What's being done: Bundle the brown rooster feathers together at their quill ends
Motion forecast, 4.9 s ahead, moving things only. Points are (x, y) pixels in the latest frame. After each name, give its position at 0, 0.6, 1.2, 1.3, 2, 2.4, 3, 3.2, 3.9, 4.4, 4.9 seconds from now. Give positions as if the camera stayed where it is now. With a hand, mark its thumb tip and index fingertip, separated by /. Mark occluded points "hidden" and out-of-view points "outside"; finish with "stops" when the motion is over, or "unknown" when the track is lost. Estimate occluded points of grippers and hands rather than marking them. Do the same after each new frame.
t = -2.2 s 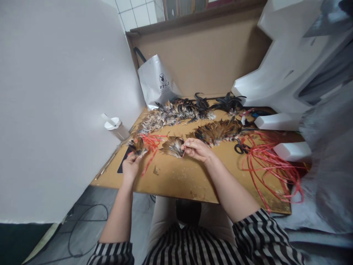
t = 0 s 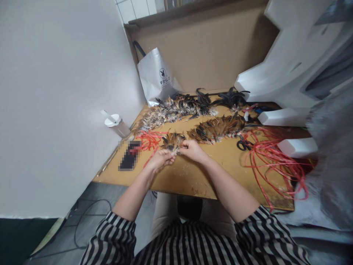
small bunch of brown rooster feathers: (173, 144) (173, 155) (181, 162) (182, 163) (172, 138) (171, 146) (172, 143) (172, 143) (178, 172) (182, 164) (166, 147)
left hand: (176, 154)/(175, 156) (177, 162)/(174, 166) (180, 165)/(175, 170) (181, 167)/(176, 172) (173, 145)/(173, 149) (179, 158)/(177, 165) (174, 153)/(175, 158) (175, 152)/(175, 156) (175, 174)/(176, 177) (179, 165)/(179, 164) (172, 157)/(171, 155)
right hand: (179, 150)/(180, 152) (174, 155)/(176, 158) (176, 156)/(176, 157) (176, 157)/(177, 158) (177, 149)/(175, 151) (178, 152)/(179, 154) (176, 151)/(177, 152) (176, 150)/(177, 152) (175, 170)/(176, 171) (177, 160)/(178, 162) (172, 154)/(174, 154)

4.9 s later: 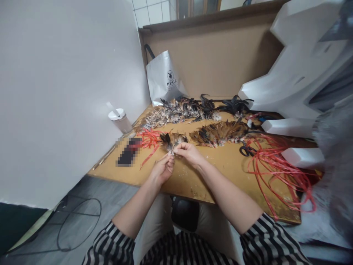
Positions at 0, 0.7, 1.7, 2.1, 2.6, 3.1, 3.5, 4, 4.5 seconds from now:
small bunch of brown rooster feathers: (168, 144) (169, 148) (169, 157) (170, 155) (171, 155) (173, 160) stops
left hand: (172, 155)/(172, 153) (177, 160)/(175, 163) (174, 159)/(175, 163) (176, 163)/(173, 162) (171, 159)/(169, 157) (174, 163)/(173, 161) (172, 160)/(172, 160) (169, 160)/(168, 160) (172, 163)/(171, 163)
right hand: (174, 151)/(176, 152) (176, 154)/(177, 155) (175, 161)/(176, 164) (175, 162)/(176, 164) (173, 158)/(173, 160) (172, 159)/(173, 161) (172, 155)/(172, 157) (171, 163)/(169, 156) (172, 160)/(170, 161)

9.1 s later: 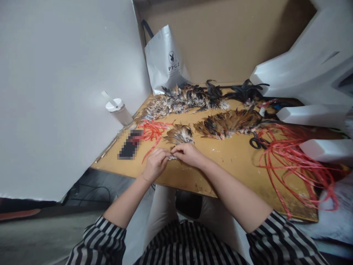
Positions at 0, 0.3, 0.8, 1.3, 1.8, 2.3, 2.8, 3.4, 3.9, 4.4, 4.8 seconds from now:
small bunch of brown rooster feathers: (172, 152) (172, 153) (173, 153) (172, 151) (171, 153) (170, 141) (176, 138) (187, 124) (183, 128) stops
left hand: (168, 157)/(172, 156) (168, 158)/(171, 156) (168, 159)/(171, 158) (168, 162)/(170, 162) (167, 160)/(165, 159) (171, 148)/(168, 147) (183, 150)/(180, 149) (190, 134)/(190, 134) (182, 134)/(181, 136) (185, 134)/(183, 134) (184, 133)/(182, 132)
right hand: (175, 154)/(171, 154) (175, 155)/(171, 157) (177, 153)/(175, 156) (180, 152)/(179, 156) (176, 151)/(174, 150) (179, 139)/(175, 144) (180, 142)/(181, 142) (189, 131)/(193, 130) (183, 137)/(188, 137) (184, 135)/(189, 137) (186, 134)/(190, 136)

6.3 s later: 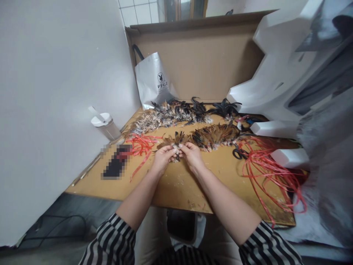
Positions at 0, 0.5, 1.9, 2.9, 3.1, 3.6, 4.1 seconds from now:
right hand: (179, 145)/(184, 149) (179, 145)/(184, 149) (177, 149)/(177, 150) stops

